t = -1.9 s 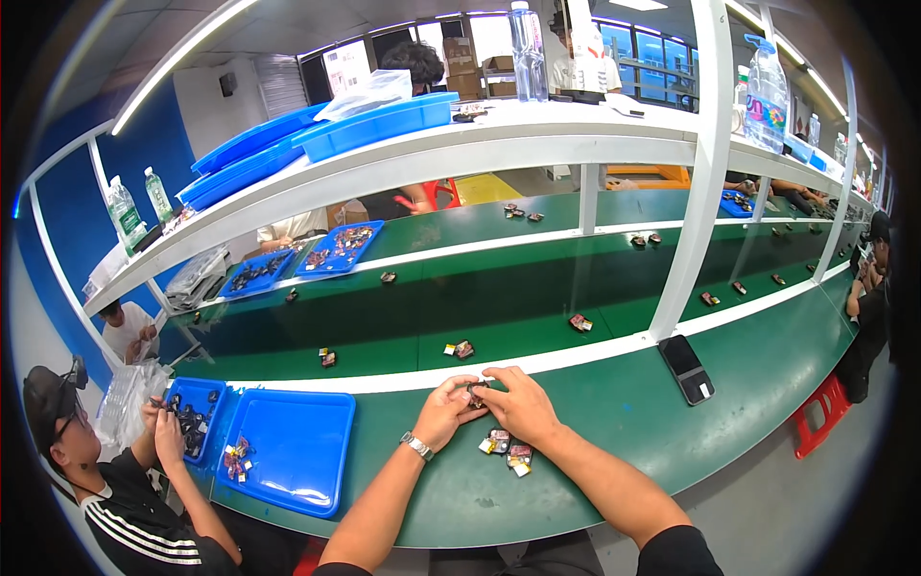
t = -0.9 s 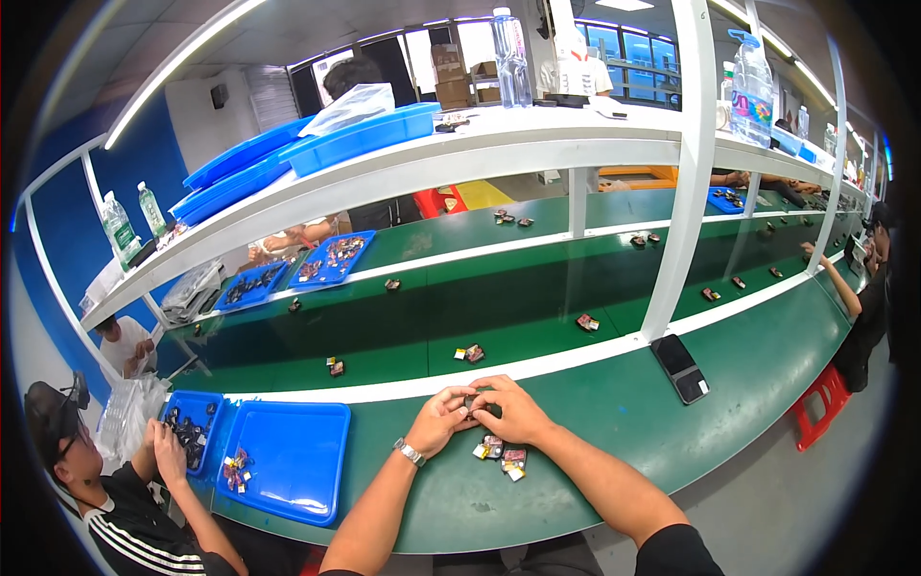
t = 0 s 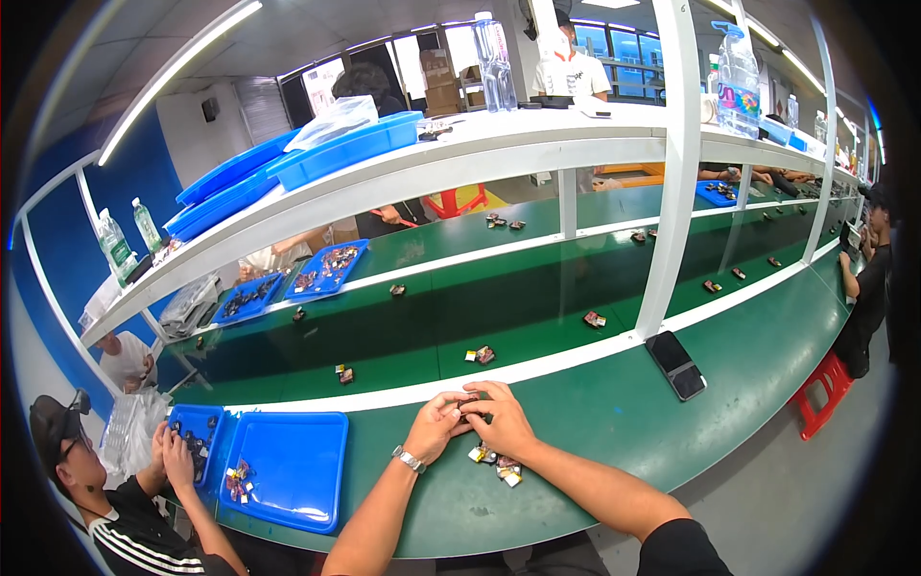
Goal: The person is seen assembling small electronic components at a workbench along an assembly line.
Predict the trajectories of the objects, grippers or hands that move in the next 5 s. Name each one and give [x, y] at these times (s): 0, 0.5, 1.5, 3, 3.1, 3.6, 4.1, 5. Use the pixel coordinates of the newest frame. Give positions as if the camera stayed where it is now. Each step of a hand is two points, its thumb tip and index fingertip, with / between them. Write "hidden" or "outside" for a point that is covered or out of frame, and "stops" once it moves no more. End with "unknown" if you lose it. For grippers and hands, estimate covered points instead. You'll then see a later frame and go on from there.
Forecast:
small black and red electronic module: [466, 413] [469, 412] [463, 407] [474, 345] [476, 346] [529, 334] stops
small black and red electronic module: [482, 354] [482, 354] [482, 354] [482, 354] [482, 354] [513, 341] [388, 422] [419, 408]
left hand: [460, 410]/[465, 398] [456, 408]/[461, 397] [459, 405]/[463, 394] [455, 398]/[455, 379] [454, 400]/[457, 384] [455, 402]/[460, 397] [460, 406]/[479, 408] [463, 419]/[471, 400]
right hand: [470, 416]/[464, 409] [469, 417]/[463, 408] [473, 414]/[467, 404] [468, 357]/[472, 341] [470, 359]/[475, 341] [550, 345]/[561, 321] [484, 433]/[464, 383] [480, 421]/[478, 417]

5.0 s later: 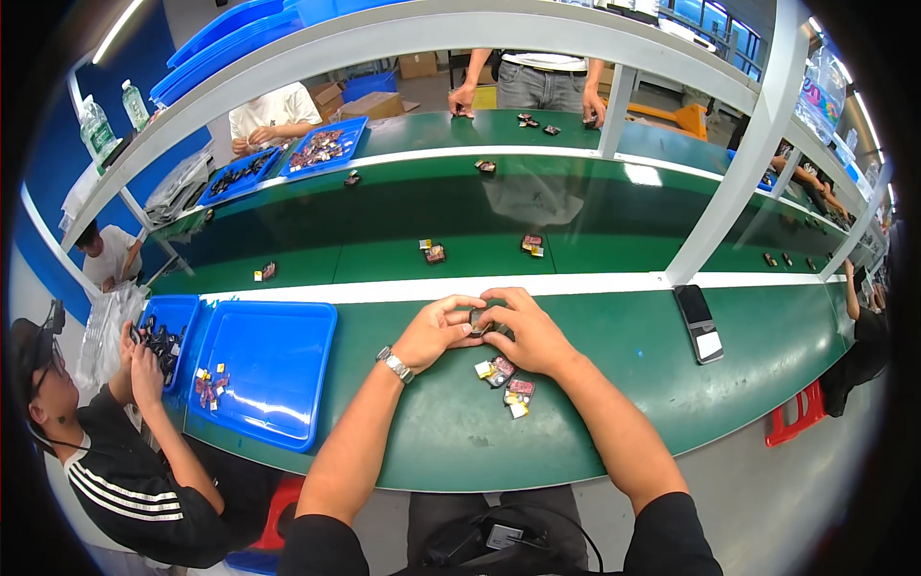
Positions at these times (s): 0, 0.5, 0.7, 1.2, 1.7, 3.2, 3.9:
small black and red electronic module: [479, 323] [482, 319] [487, 324] [498, 323] [494, 323] [481, 315] [480, 319]
right hand: [491, 333]/[490, 328] [486, 331]/[487, 328] [486, 337]/[485, 334] [482, 329]/[481, 323] [475, 329]/[471, 319] [479, 326]/[479, 316] [480, 321]/[483, 317]

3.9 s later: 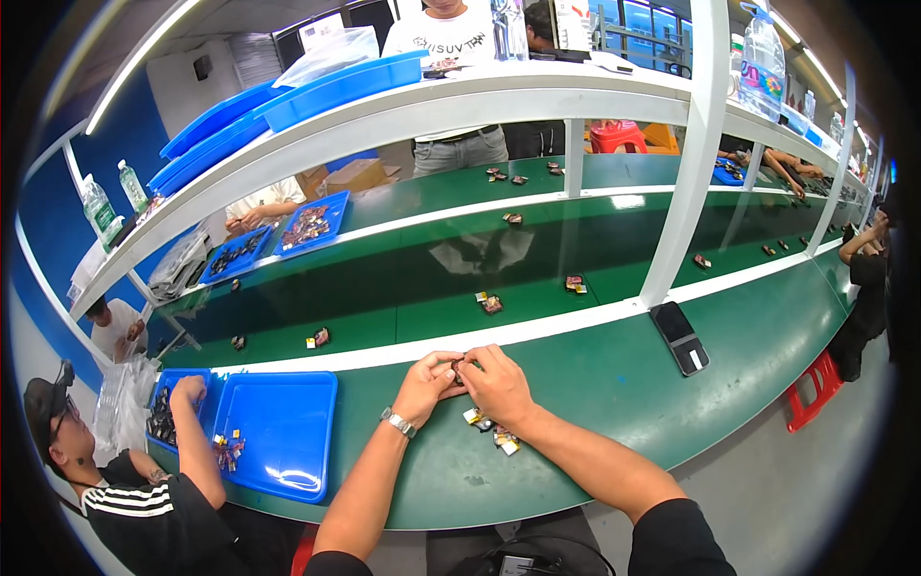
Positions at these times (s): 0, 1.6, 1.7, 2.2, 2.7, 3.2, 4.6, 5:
small black and red electronic module: [458, 372] [491, 308] stops
small black and red electronic module: [489, 302] [459, 388] [459, 390] [463, 374] [463, 373] [465, 373] [460, 373] [457, 374]
right hand: [465, 373]/[466, 369] [478, 395]/[462, 350] [479, 395]/[461, 353] [478, 384]/[473, 372] [472, 381]/[471, 376] [468, 388]/[466, 381] [464, 384]/[459, 375] [461, 385]/[455, 376]

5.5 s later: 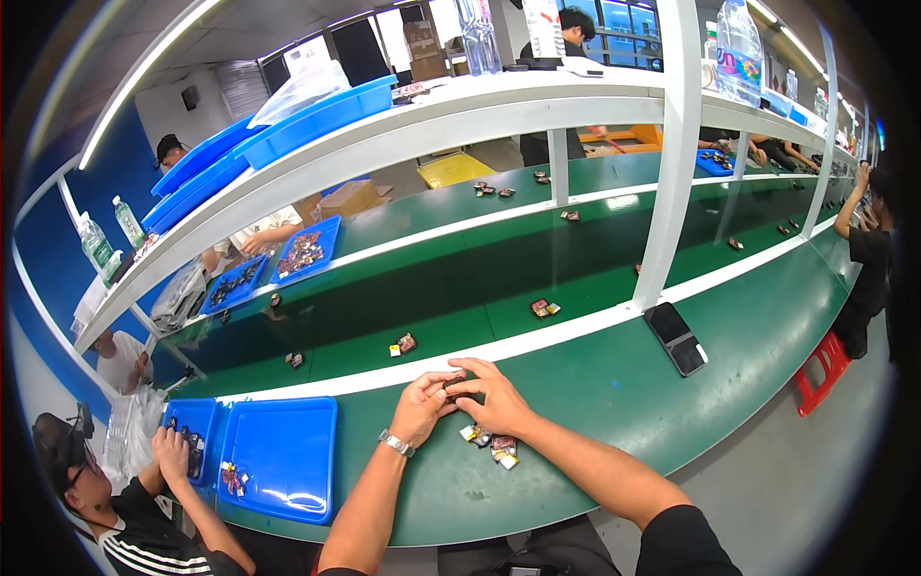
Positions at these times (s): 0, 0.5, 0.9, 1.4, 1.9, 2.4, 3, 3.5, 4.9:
small black and red electronic module: [452, 392] [453, 389] [454, 389] [456, 392] [455, 385] [495, 318] [531, 309] stops
small black and red electronic module: [404, 344] [404, 344] [404, 344] [404, 344] [404, 344] [404, 344] [369, 366] [323, 473] [399, 410]
left hand: [446, 389]/[453, 375] [448, 386]/[453, 374] [449, 387]/[455, 376] [451, 389]/[457, 376] [448, 382]/[451, 369] [434, 376]/[438, 369] [441, 371]/[444, 367] [443, 378]/[463, 386] [454, 399]/[459, 377]
right hand: [459, 401]/[448, 392] [464, 391]/[461, 385] [461, 393]/[461, 386] [462, 391]/[464, 387] [456, 400]/[455, 379] [489, 325]/[493, 301] [464, 336]/[476, 313] [476, 401]/[456, 366] [467, 395]/[465, 390]

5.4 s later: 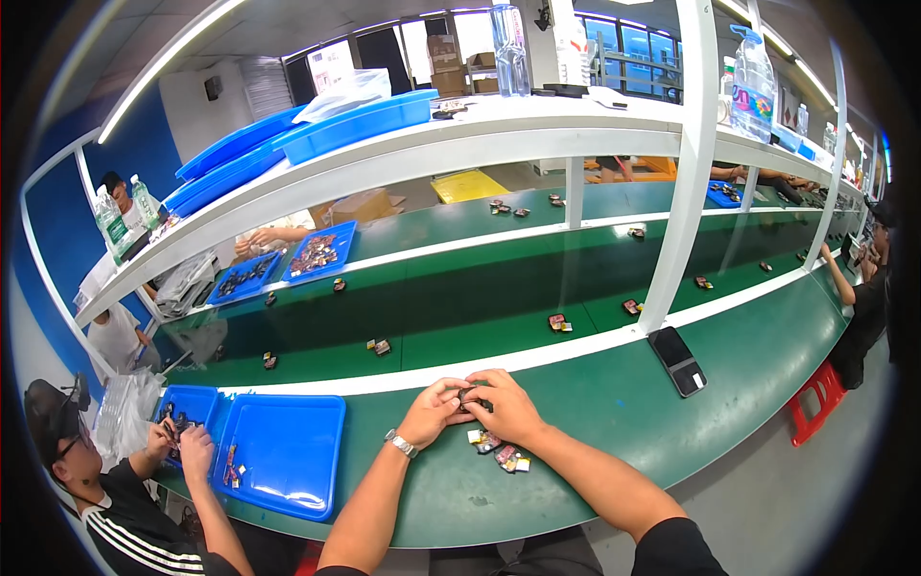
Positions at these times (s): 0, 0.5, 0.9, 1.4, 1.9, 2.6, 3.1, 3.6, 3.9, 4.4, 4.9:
small black and red electronic module: [465, 399] [464, 401] [460, 400] [459, 396] [459, 394] [462, 396] [469, 376] [545, 326] stops
small black and red electronic module: [380, 347] [380, 347] [380, 347] [380, 347] [380, 347] [380, 347] [380, 347] [380, 347] [368, 361] [435, 395] [460, 384]
left hand: [460, 399]/[466, 386] [460, 397]/[466, 388] [460, 397]/[462, 387] [455, 393]/[459, 382] [456, 392]/[460, 382] [459, 394]/[463, 383] [451, 386]/[451, 372] [427, 375]/[429, 372] [430, 377]/[430, 375] [448, 383]/[462, 391] [450, 393]/[457, 380]
right hand: [472, 406]/[470, 401] [470, 407]/[465, 400] [466, 406]/[456, 396] [469, 398]/[467, 391] [468, 399]/[469, 392] [472, 401]/[471, 393] [469, 385]/[468, 371] [453, 358]/[471, 325] [454, 343]/[463, 324] [481, 403]/[464, 369] [472, 403]/[466, 394]

